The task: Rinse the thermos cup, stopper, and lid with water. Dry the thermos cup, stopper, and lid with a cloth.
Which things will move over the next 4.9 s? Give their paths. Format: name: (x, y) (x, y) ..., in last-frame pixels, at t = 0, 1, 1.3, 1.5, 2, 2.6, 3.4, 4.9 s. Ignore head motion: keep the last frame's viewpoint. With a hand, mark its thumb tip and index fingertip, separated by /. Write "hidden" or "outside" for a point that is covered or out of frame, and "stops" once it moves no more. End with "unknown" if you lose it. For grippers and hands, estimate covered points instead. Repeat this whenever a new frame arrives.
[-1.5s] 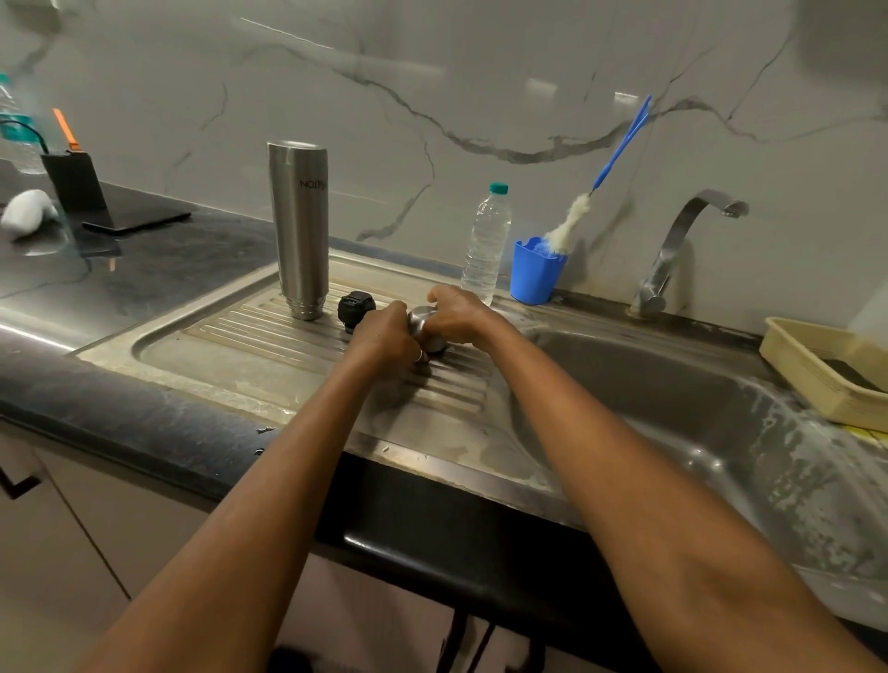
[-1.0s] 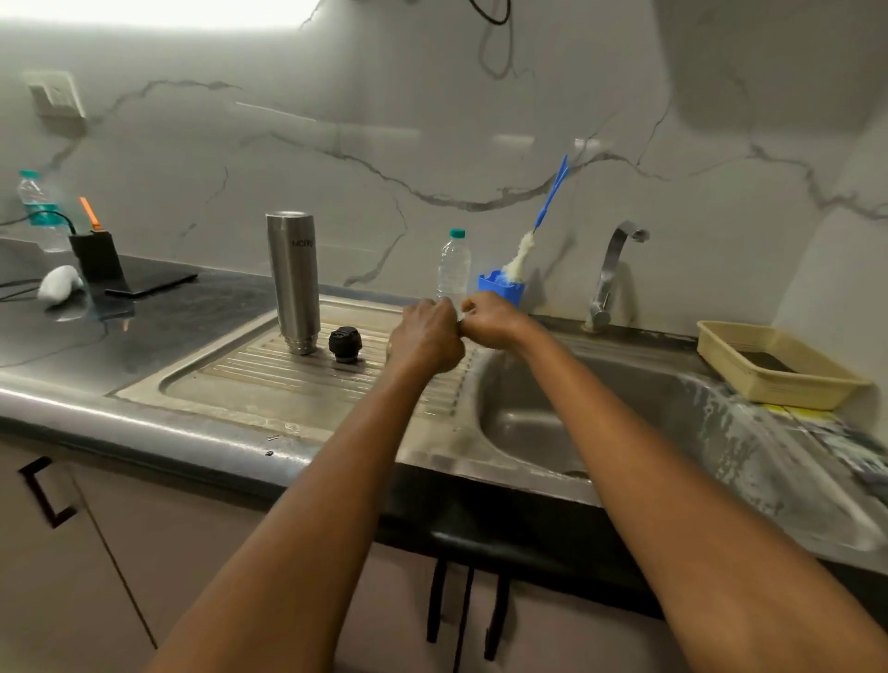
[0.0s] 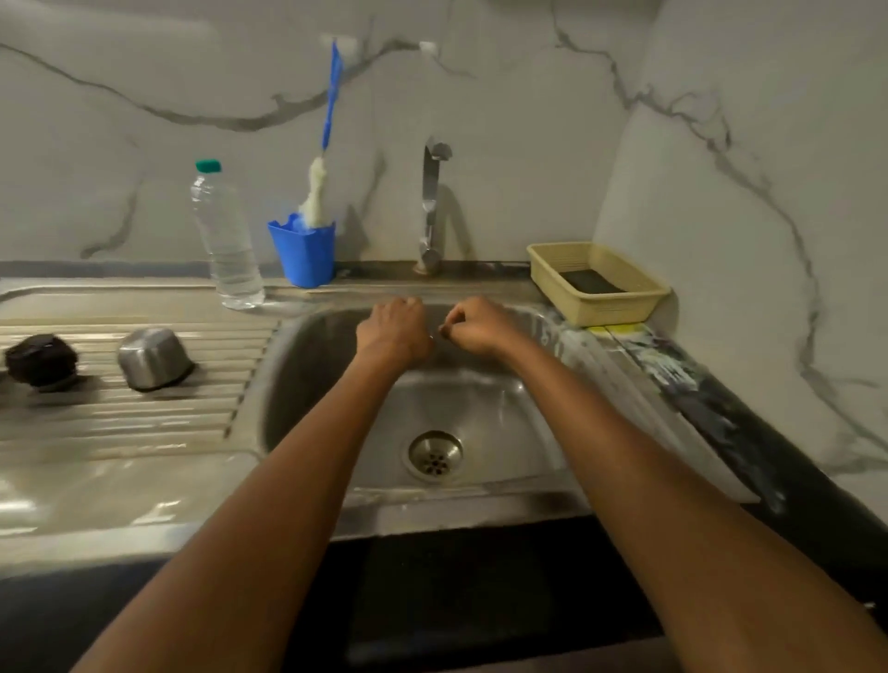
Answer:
dark olive cloth: (591, 282) (591, 282) (579, 272) (576, 265) (580, 240) (423, 315) (395, 313) (209, 310)
left hand: (427, 337)/(416, 315) (555, 284)/(554, 273) (555, 291)/(553, 278) (553, 288)/(551, 273) (523, 256)/(530, 263) (408, 265)/(412, 267) (373, 270)/(373, 263) (52, 304)/(43, 288)
right hand: (441, 327)/(447, 336) (602, 269)/(600, 272) (586, 269)/(586, 273) (595, 257)/(592, 260) (601, 214)/(592, 216) (438, 286)/(406, 283) (424, 274)/(383, 307) (214, 273)/(178, 275)

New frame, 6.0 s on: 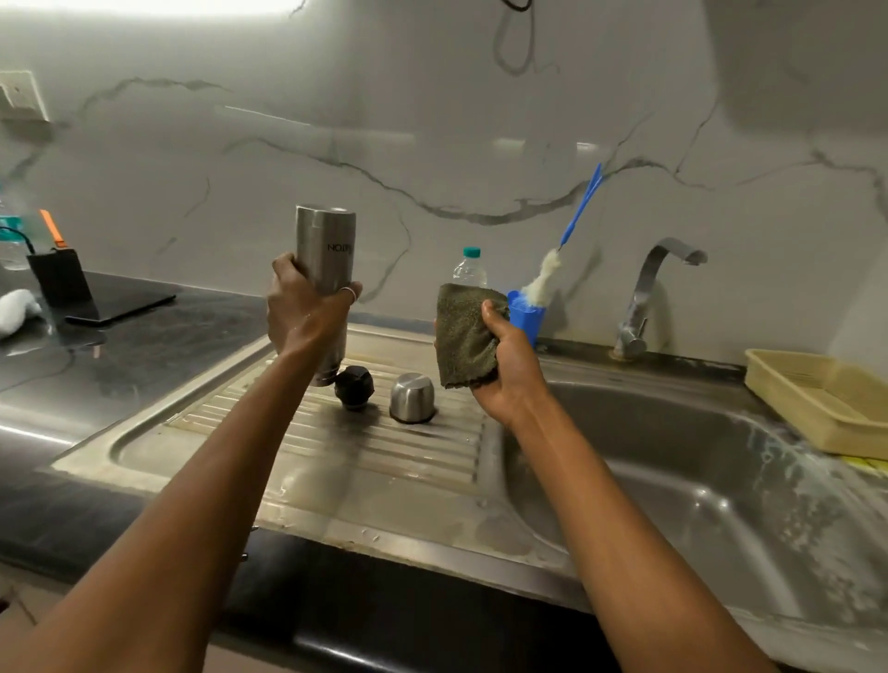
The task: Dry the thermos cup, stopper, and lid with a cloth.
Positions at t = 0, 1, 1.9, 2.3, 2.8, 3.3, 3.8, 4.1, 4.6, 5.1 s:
stainless steel thermos bottle: (325, 284) (569, 369) (596, 401) (593, 403) (599, 402) (586, 397) (575, 390) (576, 400) (585, 394) (569, 392)
dark olive cloth: (468, 336) (649, 349) (602, 300) (598, 311) (598, 310) (587, 321) (588, 361) (578, 322) (575, 307) (579, 354)
left hand: (358, 282)/(300, 261) (594, 332)/(555, 327) (572, 342)/(605, 345) (569, 345)/(602, 352) (583, 338)/(612, 342) (575, 338)/(605, 349) (568, 338)/(598, 351) (566, 338)/(594, 341) (568, 341)/(605, 354) (562, 333)/(604, 350)
right hand: (483, 306)/(460, 307) (648, 323)/(623, 321) (602, 319)/(612, 281) (599, 331)/(606, 291) (605, 324)/(615, 288) (596, 337)/(598, 300) (594, 376)/(596, 331) (585, 340)/(591, 300) (587, 320)/(589, 285) (588, 369)/(594, 325)

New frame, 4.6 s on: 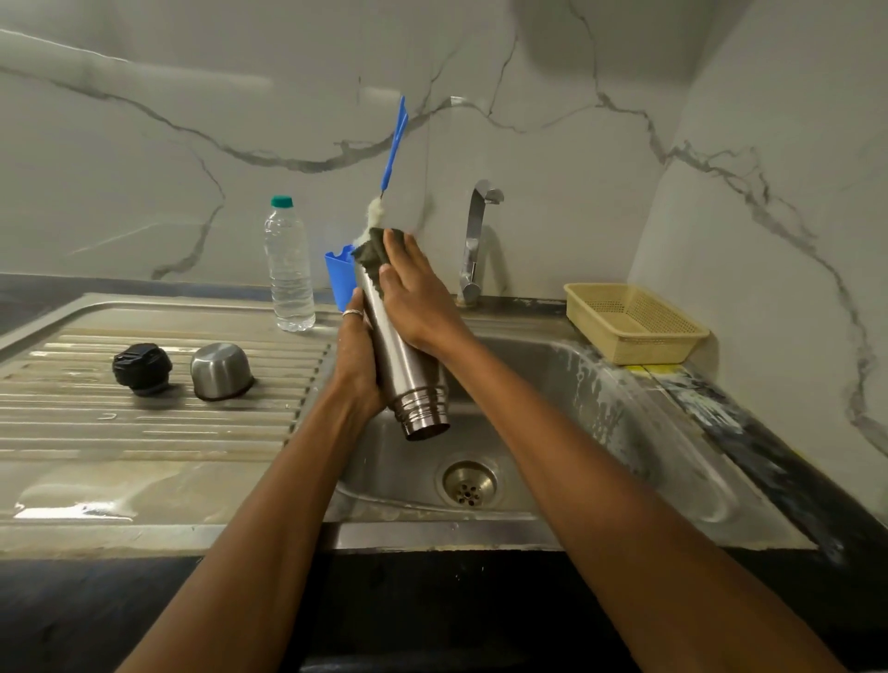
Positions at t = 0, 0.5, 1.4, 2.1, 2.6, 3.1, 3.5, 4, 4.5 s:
stainless steel thermos bottle: (397, 341) (378, 341) (386, 350) (393, 353) (369, 342) (360, 336) (365, 314) (381, 336) (380, 326)
dark olive cloth: (376, 253) (378, 301) (363, 252) (362, 254) (374, 313) (374, 319) (427, 356) (437, 348) (450, 348)
left hand: (372, 289)/(415, 299) (360, 280)/(411, 294) (352, 278)/(401, 278) (364, 275)/(405, 281) (349, 281)/(399, 289) (335, 271)/(381, 291) (334, 267)/(360, 290) (362, 291)/(338, 316) (367, 285)/(334, 298)
right hand: (385, 265)/(391, 228) (385, 315)/(392, 269) (371, 269)/(384, 230) (372, 271)/(378, 230) (379, 336)/(382, 283) (385, 333)/(387, 293) (403, 403)/(436, 314) (466, 377)/(454, 315) (458, 385)/(457, 312)

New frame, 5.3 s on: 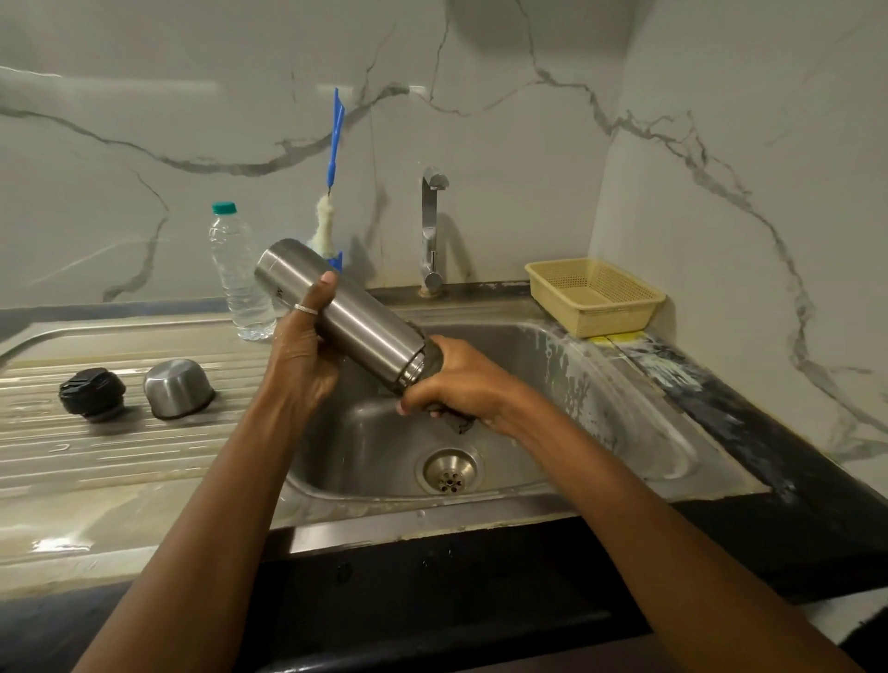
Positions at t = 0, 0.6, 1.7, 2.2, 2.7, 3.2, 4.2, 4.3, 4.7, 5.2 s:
stainless steel thermos bottle: (346, 315) (351, 309) (356, 306) (340, 311) (317, 317) (315, 296) (383, 298) (400, 306) (413, 337) (401, 337)
dark olive cloth: (436, 365) (434, 366) (432, 368) (459, 381) (412, 356) (446, 367) (439, 395) (435, 379) (462, 263) (456, 270)
left hand: (340, 288)/(333, 293) (357, 289)/(351, 293) (377, 299)/(363, 304) (355, 293)/(346, 304) (325, 288)/(326, 304) (343, 288)/(327, 290) (399, 295)/(398, 290) (420, 308)/(412, 293) (442, 354)/(418, 288) (425, 360)/(405, 310)
right hand: (403, 407)/(404, 362) (399, 404)/(404, 359) (402, 399)/(410, 360) (408, 352)/(406, 344) (391, 363)/(400, 323) (432, 323)/(417, 335) (422, 300)/(389, 323) (431, 288)/(398, 310) (431, 261)/(465, 245) (400, 307)/(392, 286)

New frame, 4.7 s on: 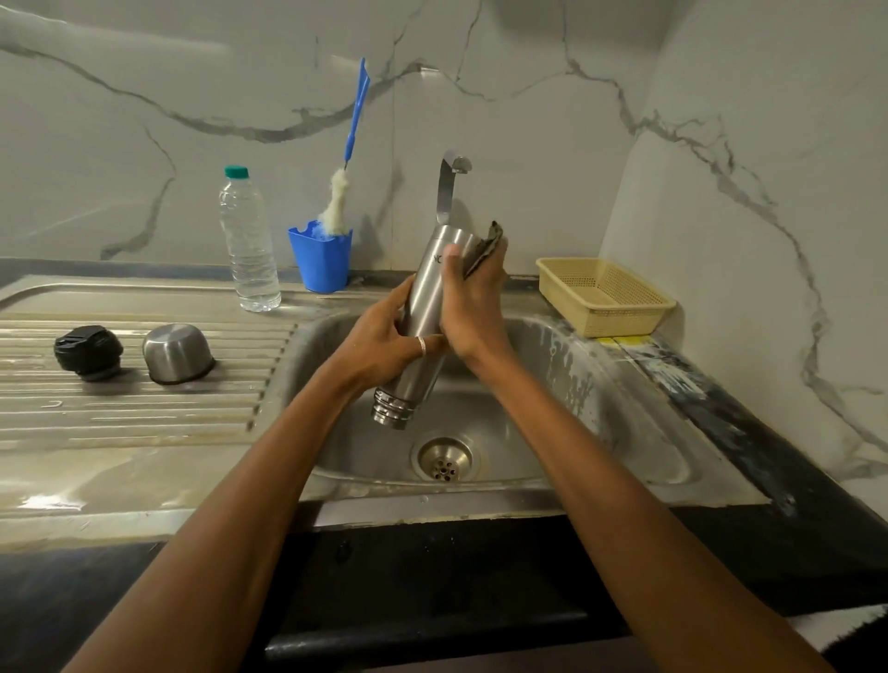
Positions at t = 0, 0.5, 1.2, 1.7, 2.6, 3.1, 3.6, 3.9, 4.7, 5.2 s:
stainless steel thermos bottle: (425, 322) (411, 321) (399, 306) (405, 315) (404, 283) (384, 284) (200, 244) outside outside outside
dark olive cloth: (481, 250) (474, 256) (463, 266) (496, 367) (478, 384) (482, 366) (291, 301) (86, 265) (12, 309) (60, 309)
left hand: (454, 341)/(432, 272) (434, 346)/(417, 294) (415, 342)/(390, 270) (393, 353)/(420, 285) (439, 298)/(381, 267) (419, 307)/(359, 258) (241, 264)/(152, 199) (1, 232)/outside outside outside
right hand: (451, 245)/(485, 233) (415, 290)/(406, 268) (427, 251)/(457, 270) (476, 266)/(465, 306) (464, 324)/(446, 343) (470, 316)/(464, 331) (264, 268)/(262, 274) (29, 219)/(36, 225) outside (24, 276)/(22, 284)

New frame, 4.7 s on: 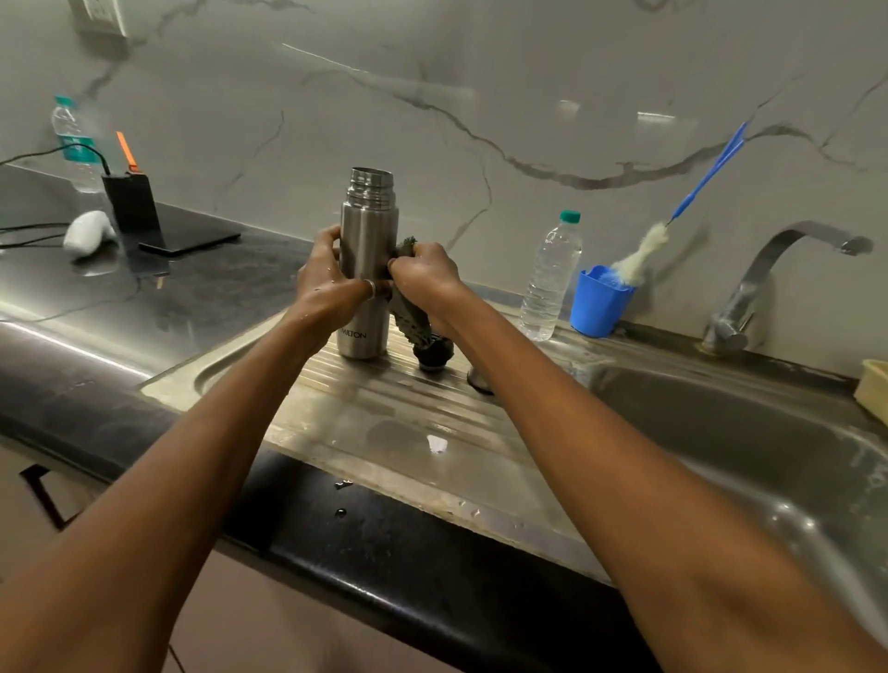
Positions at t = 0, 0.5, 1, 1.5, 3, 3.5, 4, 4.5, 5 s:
dark olive cloth: (411, 305) (445, 313) (522, 345) (577, 345) (708, 426) (716, 428) (740, 421) (702, 379) (713, 379)
black thermos stopper: (433, 354) (433, 354) (433, 354) (459, 317) (681, 366) (692, 378) (669, 373) (662, 367) (657, 380)
left hand: (383, 290)/(349, 227) (400, 297)/(341, 235) (450, 328)/(428, 295) (484, 326)/(452, 305) (693, 391)/(675, 334) (705, 405)/(690, 348) (689, 397)/(649, 324) (679, 394)/(654, 346) (666, 412)/(650, 353)
right hand: (396, 268)/(392, 269) (436, 284)/(426, 288) (511, 316)/(501, 322) (574, 300)/(564, 312) (729, 355)/(683, 376) (735, 356)/(686, 383) (744, 361)/(715, 397) (705, 381)/(699, 363) (720, 384)/(709, 366)

